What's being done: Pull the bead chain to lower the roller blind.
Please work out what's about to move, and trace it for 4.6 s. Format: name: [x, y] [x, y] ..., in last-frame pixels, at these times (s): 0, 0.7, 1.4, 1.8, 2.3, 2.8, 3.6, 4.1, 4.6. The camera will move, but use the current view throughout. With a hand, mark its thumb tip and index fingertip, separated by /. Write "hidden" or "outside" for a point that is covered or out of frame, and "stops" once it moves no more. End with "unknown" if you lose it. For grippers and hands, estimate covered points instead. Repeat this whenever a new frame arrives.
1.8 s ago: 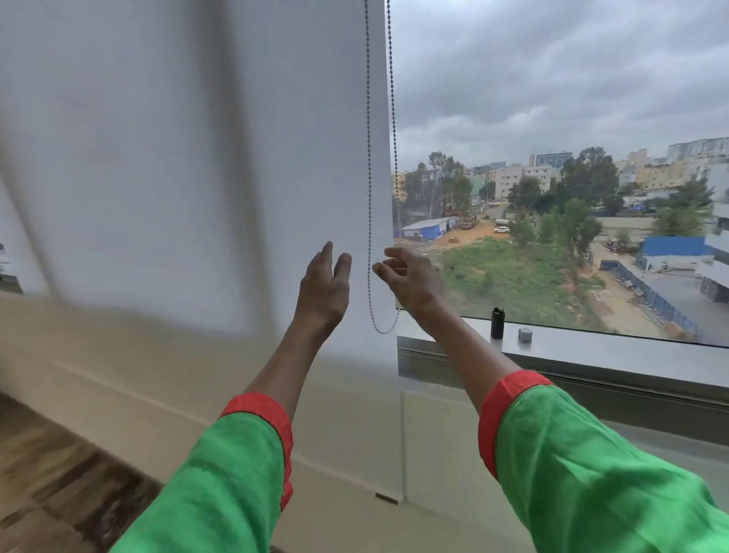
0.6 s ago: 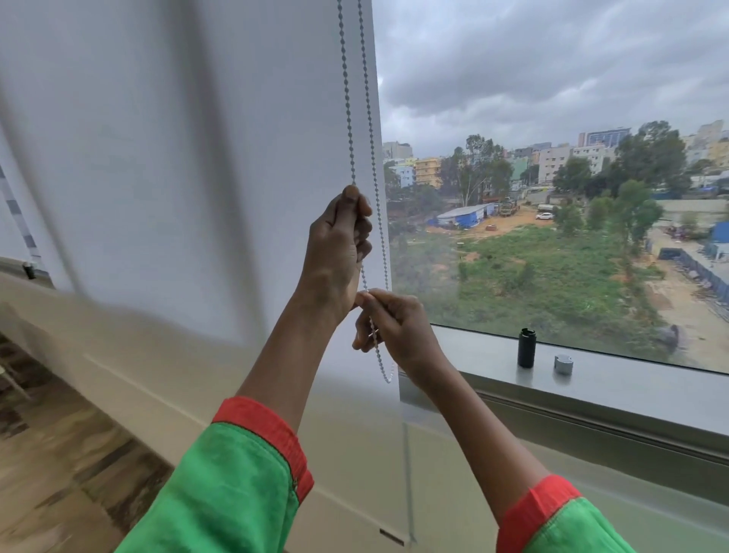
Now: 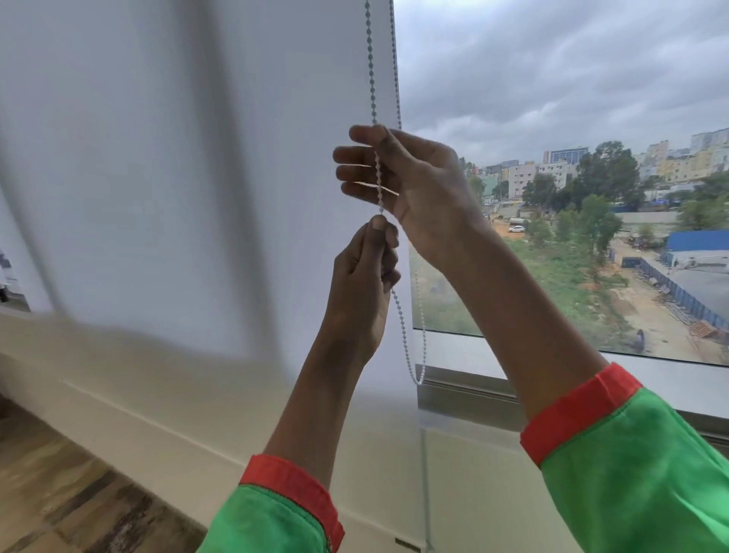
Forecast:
white bead chain: [379, 194] [407, 212] [385, 193] [361, 206] [389, 205] [404, 211] [378, 194] [405, 171] [403, 170]
white roller blind: [216, 228] [225, 257] [223, 241] [211, 232] [209, 234] [218, 222] [212, 194] [211, 187] [218, 169]
left hand: [383, 220]/[406, 241] [351, 247]/[394, 265] [387, 190]/[403, 188] [369, 249]/[388, 248] [391, 273]/[415, 276] [361, 189]/[385, 181] [384, 232]/[411, 239] [362, 225]/[397, 224] [395, 112]/[429, 117]
right hand: [379, 143]/[354, 148] [405, 237]/[388, 238] [394, 311]/[378, 316] [421, 229]/[398, 239] [386, 169]/[366, 173] [410, 283]/[392, 289] [392, 108]/[366, 121] [403, 195]/[383, 196] [408, 284]/[392, 290]

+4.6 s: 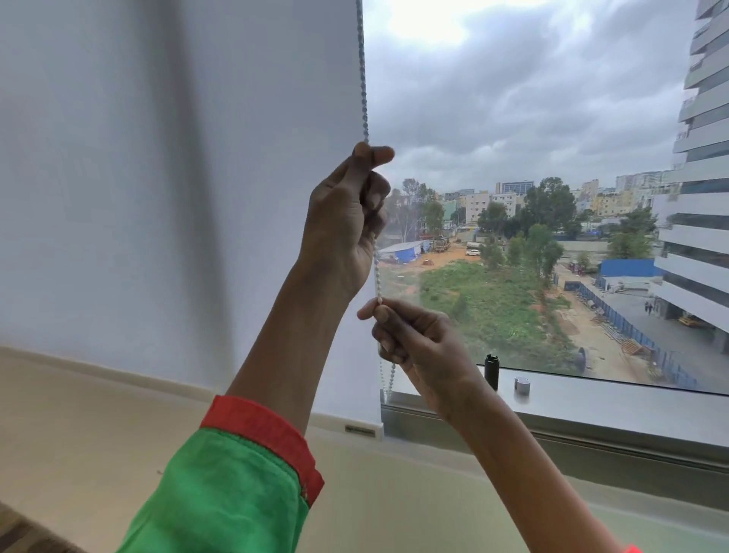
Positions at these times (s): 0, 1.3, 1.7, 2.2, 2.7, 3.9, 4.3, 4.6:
white bead chain: [371, 205] [388, 206] [371, 202] [351, 185] [375, 211] [355, 167] [367, 194] [383, 182]
white roller blind: [185, 196] [187, 169] [202, 155] [189, 143] [191, 131] [185, 100] [191, 94] [205, 91]
left hand: [365, 151]/[396, 158] [335, 189]/[370, 191] [365, 126]/[387, 131] [353, 209]/[373, 223] [371, 283]/[389, 299] [360, 203]/[378, 193] [373, 278]/[390, 271] [362, 269]/[390, 263]
right hand: [374, 314]/[359, 319] [387, 256]/[369, 259] [378, 300]/[361, 306] [377, 280]/[358, 281] [368, 161]/[346, 159] [383, 193]/[345, 216] [365, 149]/[339, 156] [382, 203]/[364, 206]

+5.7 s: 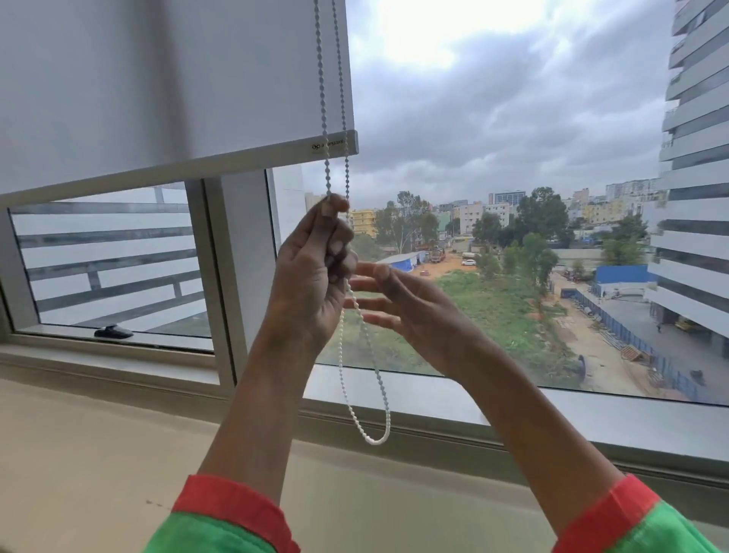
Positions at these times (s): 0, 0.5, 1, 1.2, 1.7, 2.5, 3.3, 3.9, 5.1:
white bead chain: [337, 228] [372, 225] [381, 219] [381, 236] [358, 219] [385, 216] [335, 203] [367, 214] [349, 224]
white roller blind: [173, 89] [166, 76] [181, 59] [179, 55] [153, 36] [69, 28] [38, 21] hidden hidden
left hand: [332, 214]/[355, 209] [370, 289]/[394, 294] [345, 179]/[376, 170] [372, 142]/[396, 133] [364, 252]/[384, 252] [357, 252]/[382, 241] [337, 223]/[363, 233] [378, 274]/[405, 295] [349, 240]/[372, 251]
right hand: [377, 265]/[348, 268] [367, 162]/[343, 165] [381, 257]/[361, 260] [379, 291]/[361, 297] [411, 240]/[382, 244] [387, 248]/[368, 248] [396, 251]/[368, 254] [367, 213]/[350, 212] [399, 266]/[369, 280]

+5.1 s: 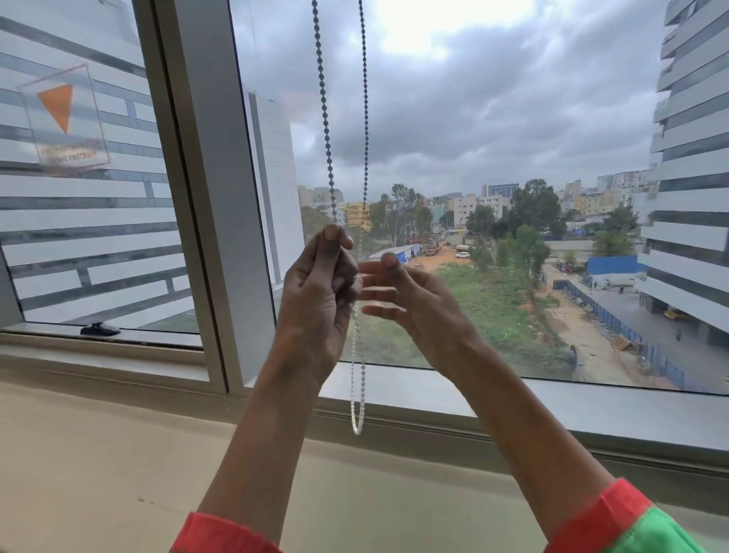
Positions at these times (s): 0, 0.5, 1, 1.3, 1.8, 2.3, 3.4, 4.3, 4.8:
white bead chain: [334, 214] [352, 217] [363, 205] [355, 213] [329, 189] [349, 211] [355, 229] [350, 217] [361, 226]
left hand: [334, 232]/[357, 243] [359, 288]/[378, 305] [327, 205]/[365, 211] [337, 117]/[367, 122] [330, 200]/[349, 200] [360, 300]/[378, 304] [347, 126]/[371, 122] [365, 295]/[389, 296] [373, 332]/[396, 333]
right hand: [388, 258]/[357, 273] [347, 163]/[324, 157] [364, 248]/[347, 244] [362, 340]/[347, 345] [373, 308]/[344, 313] [356, 150]/[327, 164] [374, 332]/[360, 341] [349, 162]/[326, 167] [360, 254]/[346, 252]

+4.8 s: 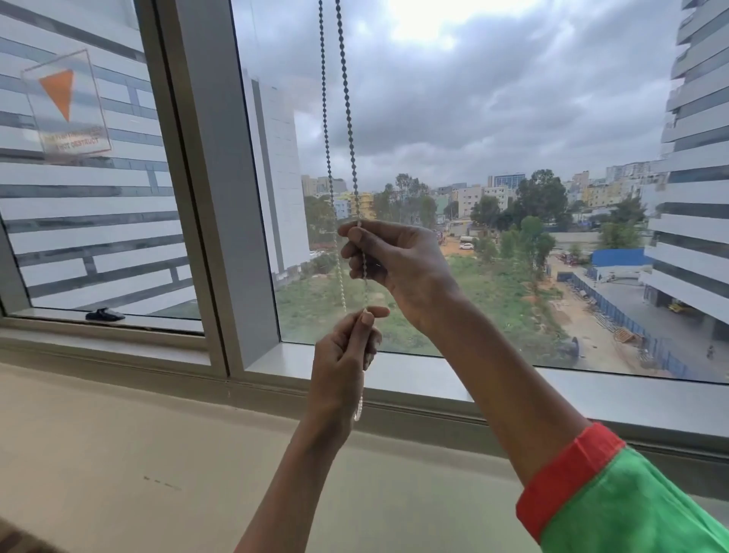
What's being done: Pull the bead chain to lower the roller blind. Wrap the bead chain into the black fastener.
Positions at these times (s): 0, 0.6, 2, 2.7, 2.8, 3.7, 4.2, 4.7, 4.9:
white bead chain: [357, 211] [379, 250] [371, 275] [367, 293] [361, 293] [334, 302] [358, 292] [356, 294] [346, 295]
black fastener: [475, 364] [475, 364] [406, 383] [366, 406] [368, 406] [371, 392] [382, 401] [370, 428] [371, 430]
left hand: [368, 315]/[391, 316] [402, 400]/[404, 396] [381, 392]/[386, 398] [380, 418]/[375, 388] [380, 420]/[376, 385] [384, 418]/[377, 366] [378, 425]/[357, 372] [368, 427]/[357, 396] [362, 423]/[356, 406]
right hand: [355, 238]/[342, 236] [390, 364]/[385, 358] [406, 393]/[402, 371] [371, 420]/[377, 361] [371, 420]/[376, 359] [375, 406]/[383, 342] [383, 414]/[392, 355] [371, 442]/[375, 385] [371, 444]/[377, 386]

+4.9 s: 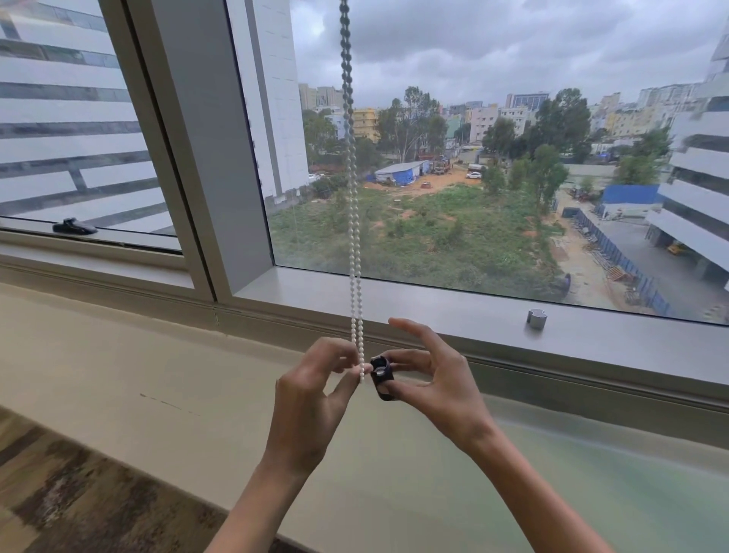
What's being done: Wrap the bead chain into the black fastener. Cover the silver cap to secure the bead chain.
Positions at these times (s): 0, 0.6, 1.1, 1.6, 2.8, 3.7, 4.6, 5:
white bead chain: [354, 205] [382, 206] [399, 207] [413, 205] [415, 222] [423, 218] [406, 219] [414, 222]
black fastener: [383, 377] [388, 355] [389, 342] [396, 337] [411, 330] [420, 336] [408, 334] [407, 336]
silver cap: [535, 319] [535, 319] [535, 319] [535, 319] [444, 306] [443, 288] [422, 303] [416, 303]
left hand: [371, 368]/[363, 348] [402, 380]/[396, 318] [405, 372]/[406, 329] [415, 363]/[419, 329] [427, 362]/[430, 327] [435, 370]/[438, 334] [427, 363]/[427, 322] [421, 372]/[430, 340]
right hand: [380, 390]/[389, 324] [388, 372]/[402, 302] [396, 362]/[414, 298] [434, 336]/[440, 301] [450, 308]/[432, 296] [450, 296]/[434, 272] [417, 307]/[415, 291] [428, 317]/[404, 285]

